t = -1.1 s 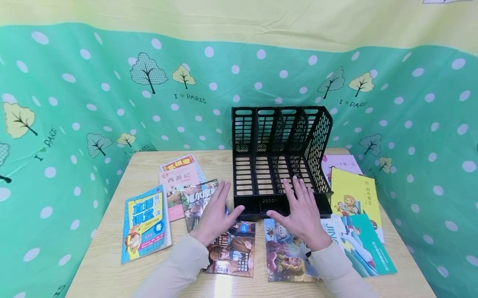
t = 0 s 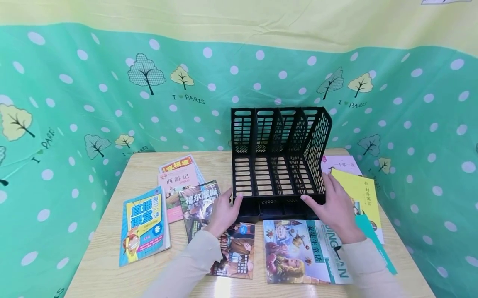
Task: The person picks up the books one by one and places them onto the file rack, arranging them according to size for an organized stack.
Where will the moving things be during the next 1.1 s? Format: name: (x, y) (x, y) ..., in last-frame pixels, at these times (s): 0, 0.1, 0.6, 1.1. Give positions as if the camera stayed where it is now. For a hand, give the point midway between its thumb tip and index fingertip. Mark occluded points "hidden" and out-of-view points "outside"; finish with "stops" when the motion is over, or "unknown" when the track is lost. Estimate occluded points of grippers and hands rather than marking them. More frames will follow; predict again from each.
right hand: (313, 185) (316, 184) (335, 186) (355, 191)

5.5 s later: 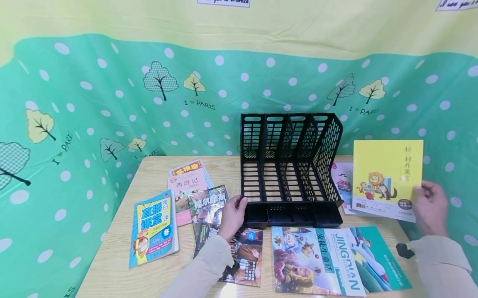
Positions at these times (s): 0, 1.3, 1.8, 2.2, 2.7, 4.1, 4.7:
yellow book with lion cover: hidden (356, 164) (336, 167) (328, 171) (324, 176) (311, 186) (300, 194)
left hand: (242, 198) (242, 198) (242, 199) (242, 198) (242, 198) (239, 186) (266, 174)

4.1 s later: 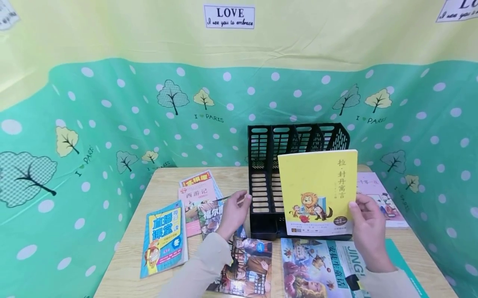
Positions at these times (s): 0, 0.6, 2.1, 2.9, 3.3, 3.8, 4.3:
yellow book with lion cover: (318, 194) (307, 201) (297, 213) (279, 199) (266, 186) (252, 172) (244, 167)
left hand: (247, 194) (272, 181) (272, 185) (251, 176) (237, 166) (223, 156) (218, 154)
right hand: (351, 198) (339, 207) (327, 216) (370, 208) (383, 208) (393, 207) (396, 207)

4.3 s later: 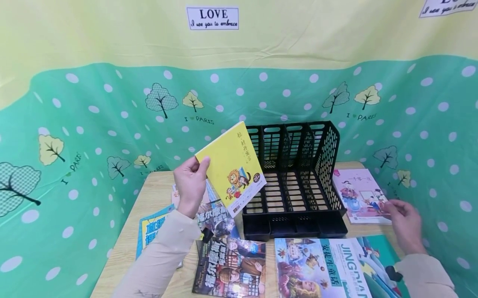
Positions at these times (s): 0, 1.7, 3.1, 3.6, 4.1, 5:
yellow book with lion cover: (232, 169) (249, 154) (243, 156) stops
left hand: (205, 157) (241, 154) (238, 161) stops
right hand: (387, 204) (383, 202) (381, 213) stops

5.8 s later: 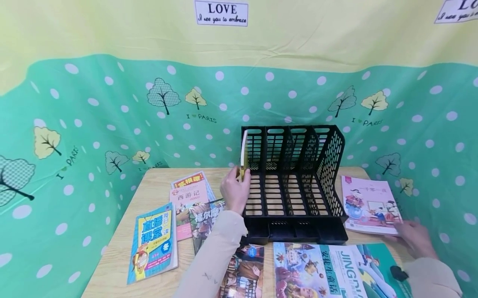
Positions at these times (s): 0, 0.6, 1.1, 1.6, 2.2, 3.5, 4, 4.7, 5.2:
pink Arabian Nights storybook: (372, 205) (379, 207) (380, 208) (382, 201) (387, 198) (358, 187) (336, 188) (312, 195) (300, 201)
left hand: (243, 170) (240, 178) (240, 187) (239, 191) (241, 193) (248, 192) (255, 190) (258, 179) (254, 174)

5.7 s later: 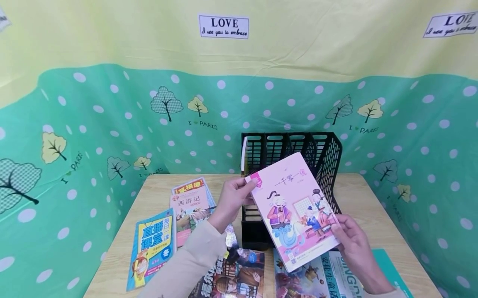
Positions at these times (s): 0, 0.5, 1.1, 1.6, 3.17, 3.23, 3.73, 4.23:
pink Arabian Nights storybook: (294, 211) (291, 212) (287, 213) (285, 216) (258, 196) (256, 196) (245, 184) (241, 174)
left hand: (256, 181) (255, 184) (257, 187) (261, 191) (233, 179) (232, 178) (222, 172) (221, 165)
right hand: (331, 221) (327, 223) (319, 228) (313, 230) (363, 233) (365, 235) (370, 248) (363, 262)

